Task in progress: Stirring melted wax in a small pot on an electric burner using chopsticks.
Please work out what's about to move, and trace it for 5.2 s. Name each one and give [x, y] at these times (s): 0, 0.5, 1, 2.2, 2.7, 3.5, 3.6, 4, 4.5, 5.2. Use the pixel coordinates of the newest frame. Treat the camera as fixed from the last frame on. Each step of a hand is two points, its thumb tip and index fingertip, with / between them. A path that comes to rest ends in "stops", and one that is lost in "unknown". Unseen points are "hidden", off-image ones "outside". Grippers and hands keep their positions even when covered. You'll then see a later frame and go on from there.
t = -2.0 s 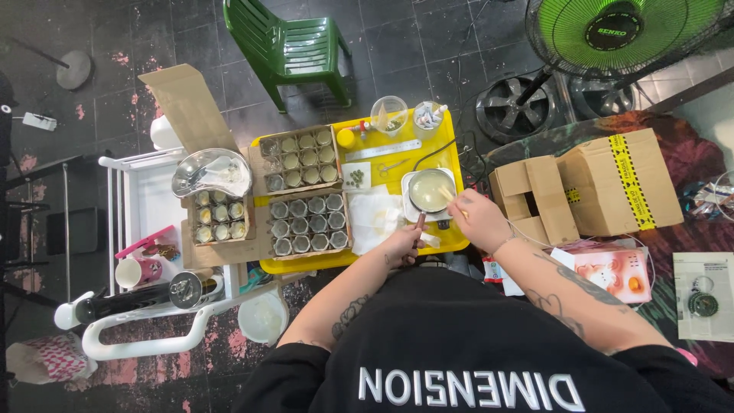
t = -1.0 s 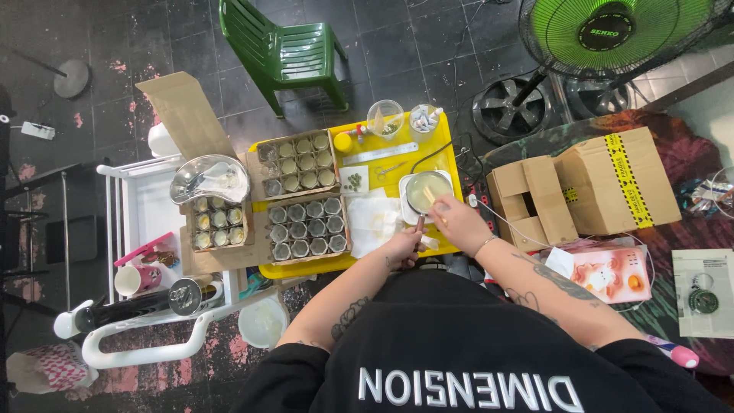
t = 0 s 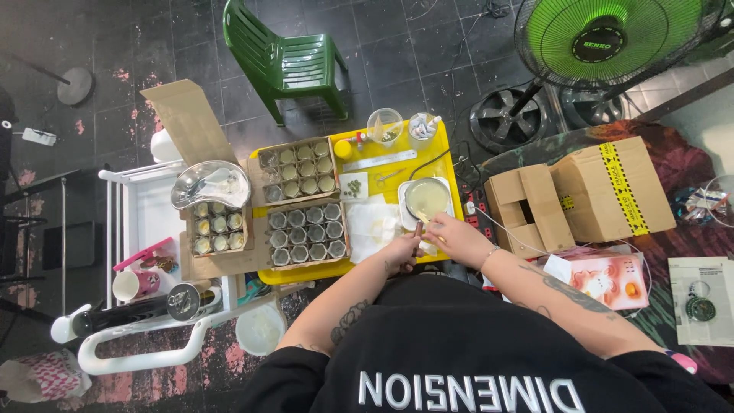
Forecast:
pair of wooden chopsticks: [432, 228] [455, 223] [441, 212] [434, 209] [427, 212] [441, 209] [447, 216] [425, 223] [441, 221] [436, 226]
right hand: [427, 239]/[427, 236] [449, 235]/[451, 231] [437, 222]/[438, 219] [431, 220]/[430, 217] [424, 226]/[416, 221] [440, 217]/[434, 212] [444, 219]/[440, 215] [426, 229]/[412, 223] [443, 226]/[432, 221] [439, 235]/[427, 230]

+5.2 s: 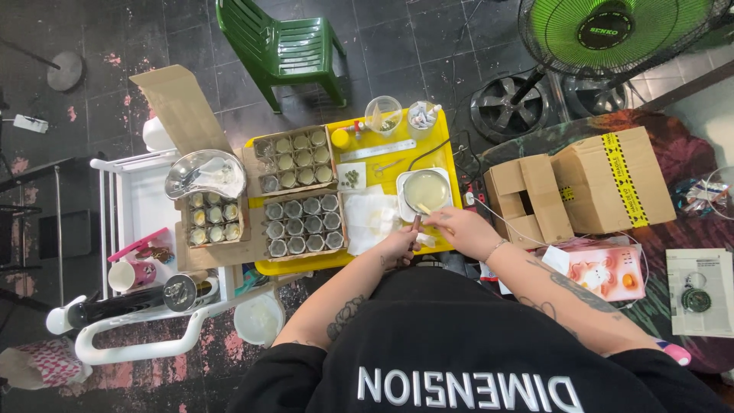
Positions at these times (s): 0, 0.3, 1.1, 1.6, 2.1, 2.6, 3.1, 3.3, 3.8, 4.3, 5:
pair of wooden chopsticks: [436, 219] [446, 206] [431, 228] [451, 212] [467, 194] [486, 201] [477, 186] [486, 184] [470, 183] [455, 177] [488, 173]
right hand: [438, 228]/[426, 223] [446, 212]/[437, 209] [428, 233]/[418, 227] [456, 216]/[448, 212] [493, 189]/[486, 183] [511, 194]/[505, 188] [496, 175]/[491, 172] [506, 170]/[504, 169] [483, 175]/[477, 171] [457, 167]/[463, 174] [511, 148]/[505, 161]

